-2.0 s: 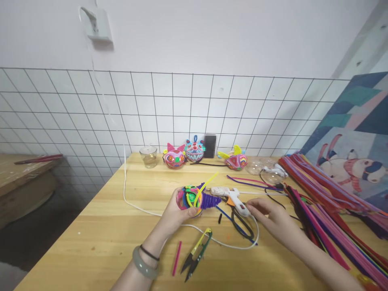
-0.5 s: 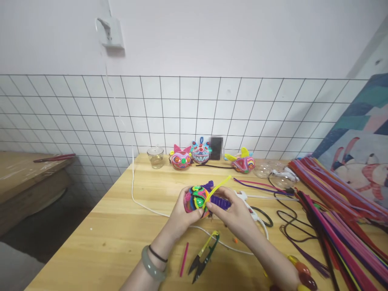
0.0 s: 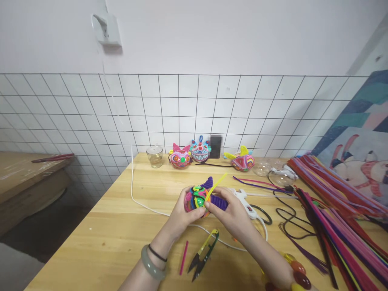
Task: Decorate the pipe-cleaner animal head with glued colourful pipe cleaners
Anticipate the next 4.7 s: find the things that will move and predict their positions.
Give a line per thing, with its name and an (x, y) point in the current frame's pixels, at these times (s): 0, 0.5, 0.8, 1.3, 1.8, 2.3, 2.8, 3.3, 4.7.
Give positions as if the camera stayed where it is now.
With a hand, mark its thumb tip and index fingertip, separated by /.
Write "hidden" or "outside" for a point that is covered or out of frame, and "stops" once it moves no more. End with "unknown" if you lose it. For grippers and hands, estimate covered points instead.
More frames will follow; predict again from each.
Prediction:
multicoloured pipe-cleaner animal head with purple ears: (198, 200) (199, 202) (202, 203) (211, 199) (215, 196) (217, 195) (215, 196) (207, 195) (181, 187)
large black scissors: (258, 214) (258, 214) (258, 214) (258, 214) (258, 214) (258, 214) (258, 214) (258, 214) (251, 218)
yellow pipe cleaner: (216, 184) (217, 185) (220, 185) (232, 187) (238, 187) (240, 186) (239, 185) (230, 184) (195, 170)
left hand: (205, 209)/(198, 189) (191, 193)/(198, 189) (177, 184)/(194, 185) (191, 191)/(190, 190) (193, 195)/(187, 198) (191, 192)/(191, 189) (194, 194)/(188, 199) (201, 202)/(186, 179) (183, 187)/(165, 175)
right hand: (206, 201)/(208, 194) (206, 202)/(207, 195) (209, 199)/(207, 194) (224, 196)/(227, 198) (229, 195)/(229, 194) (228, 195)/(227, 191) (225, 197)/(225, 192) (214, 196)/(216, 190) (257, 231)/(249, 229)

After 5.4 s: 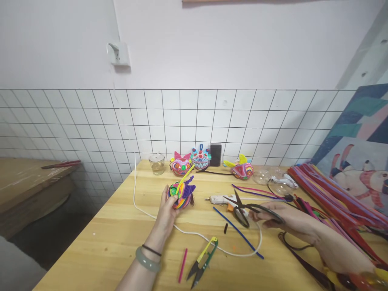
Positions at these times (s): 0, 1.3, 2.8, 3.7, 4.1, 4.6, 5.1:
multicoloured pipe-cleaner animal head with purple ears: (179, 195) (186, 197) (187, 201) (187, 202) (189, 203) (188, 200) (193, 205)
large black scissors: (250, 208) (212, 227) (209, 220) (211, 218) (214, 216) (240, 227) (242, 263)
yellow pipe cleaner: (186, 175) (203, 182) (207, 182) (203, 186) (211, 187) (210, 184) (204, 179)
left hand: (178, 194)/(171, 185) (191, 199)/(179, 185) (194, 201)/(188, 189) (195, 201)/(188, 191) (195, 203)/(192, 192) (192, 200)/(191, 189) (185, 196)/(195, 196)
right hand: (256, 215)/(254, 219) (205, 228)/(207, 217) (208, 221)/(208, 210) (210, 220)/(208, 211) (214, 218)/(213, 208) (234, 227)/(232, 215) (260, 282)/(238, 259)

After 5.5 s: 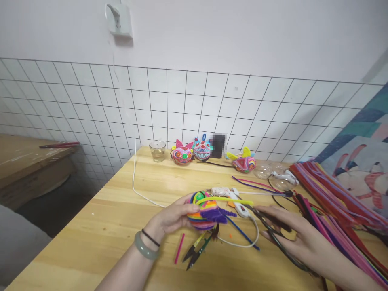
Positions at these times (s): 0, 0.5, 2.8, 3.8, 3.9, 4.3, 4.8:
multicoloured pipe-cleaner animal head with purple ears: (202, 211) (209, 224) (205, 208) (209, 215) (210, 215) (201, 196) (198, 192)
large black scissors: (270, 230) (250, 240) (246, 252) (250, 254) stops
yellow pipe cleaner: (226, 200) (245, 229) (245, 197) stops
left hand: (201, 209)/(209, 199) (209, 225)/(217, 210) (207, 211)/(209, 196) (214, 221)/(216, 201) (213, 220)/(215, 199) (196, 196)/(198, 184) (191, 195)/(193, 178)
right hand: (264, 229)/(254, 212) (248, 230)/(230, 216) (260, 266)/(244, 251) (212, 212)/(218, 216) (214, 210)/(219, 215) (269, 220)/(268, 228) (232, 206)/(241, 211)

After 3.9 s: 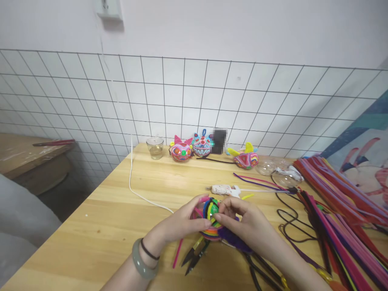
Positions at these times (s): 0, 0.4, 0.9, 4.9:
multicoloured pipe-cleaner animal head with purple ears: (210, 218) (200, 197) (197, 192) (191, 192)
white hot glue gun: (233, 192) (233, 192) (234, 191) (259, 190)
left hand: (213, 224)/(216, 199) (195, 197)/(197, 184) (190, 196)/(192, 177) (185, 185)/(187, 177)
right hand: (215, 213)/(220, 217) (274, 222)/(273, 230) (234, 205)/(243, 210) (257, 194)/(239, 202)

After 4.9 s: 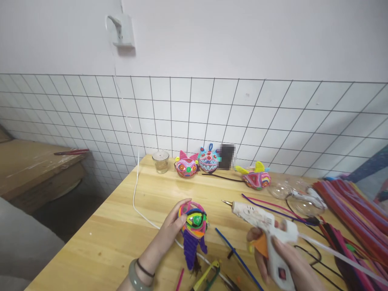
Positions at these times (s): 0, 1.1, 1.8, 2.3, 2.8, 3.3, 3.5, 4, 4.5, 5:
multicoloured pipe-cleaner animal head with purple ears: (193, 221) (204, 227) (205, 228) (205, 228) (204, 226) (204, 226) (204, 226) (205, 226) (215, 234) (200, 248)
white hot glue gun: (270, 229) (255, 223) stops
left hand: (187, 213)/(191, 201) (203, 232)/(201, 209) (205, 237)/(201, 211) (206, 235)/(201, 214) (206, 233)/(200, 213) (204, 233)/(198, 212) (203, 232)/(197, 211) (206, 233)/(200, 211) (206, 226)/(209, 216) (186, 236)/(194, 232)
right hand: (268, 233)/(247, 237) (208, 236)/(219, 210) (212, 233)/(217, 211) (210, 232)/(214, 213) (209, 231)/(215, 211) (208, 230)/(214, 212) (208, 229)/(213, 211) (210, 229)/(212, 208) (222, 235)/(216, 215) (203, 252)/(204, 221)

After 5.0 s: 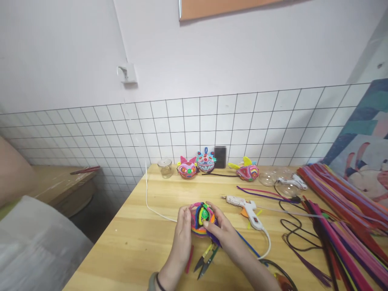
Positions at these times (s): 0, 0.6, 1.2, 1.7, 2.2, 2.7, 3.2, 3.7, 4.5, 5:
multicoloured pipe-cleaner animal head with purple ears: (201, 218) (195, 224) (191, 224) (189, 221) (190, 221) (190, 220) (183, 219) (182, 221) (180, 225) (178, 225)
left hand: (190, 208)/(197, 210) (180, 214)/(185, 211) (186, 213)/(184, 207) (183, 210)/(183, 205) (184, 209)/(183, 207) (184, 207)/(183, 207) (173, 207)/(180, 207) (171, 212)/(178, 210) (175, 222)/(174, 211) (174, 224)/(172, 208)
right hand: (203, 219)/(204, 203) (195, 230)/(197, 207) (192, 233)/(193, 209) (190, 231)/(189, 208) (190, 229)/(188, 207) (190, 225)/(188, 207) (186, 223)/(182, 206) (187, 227)/(179, 207) (187, 238)/(174, 214) (187, 237)/(168, 210)

